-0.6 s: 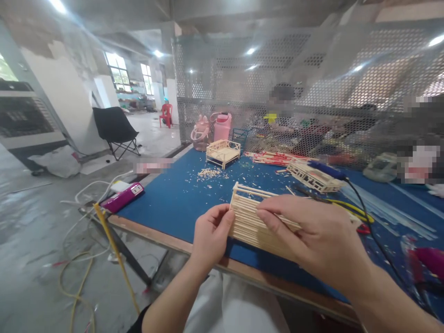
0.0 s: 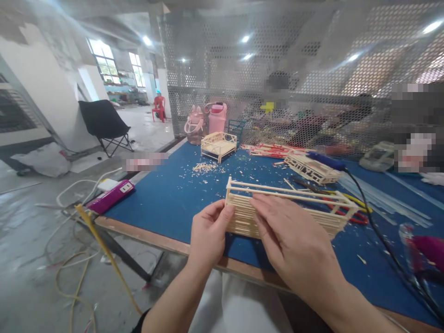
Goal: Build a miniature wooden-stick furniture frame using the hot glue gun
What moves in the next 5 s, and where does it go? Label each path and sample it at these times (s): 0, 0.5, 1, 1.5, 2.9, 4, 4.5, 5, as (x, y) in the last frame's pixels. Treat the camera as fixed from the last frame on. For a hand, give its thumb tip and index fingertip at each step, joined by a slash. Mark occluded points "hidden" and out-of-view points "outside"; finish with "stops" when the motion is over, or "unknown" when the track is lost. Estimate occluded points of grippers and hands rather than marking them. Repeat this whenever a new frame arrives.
rectangular slatted wooden-stick frame: (288, 209) (240, 199) (275, 215) (266, 216) (254, 212) (277, 221) (286, 222) (261, 208)
short wooden stick: (289, 184) (289, 184) (282, 181) (270, 189) hidden (256, 175) (318, 200) (397, 233)
left hand: (241, 203)/(241, 202) (200, 188)/(201, 188) (232, 195)/(232, 196) (231, 205)/(234, 199) (231, 206)/(234, 198) (233, 211)/(236, 205) (226, 208)/(228, 205) (228, 194)/(222, 191)
right hand: (260, 214)/(249, 199) (332, 189)/(325, 193) (282, 182)/(286, 185) (295, 201)/(281, 186) (248, 205)/(244, 204) (268, 169)/(272, 178) unknown

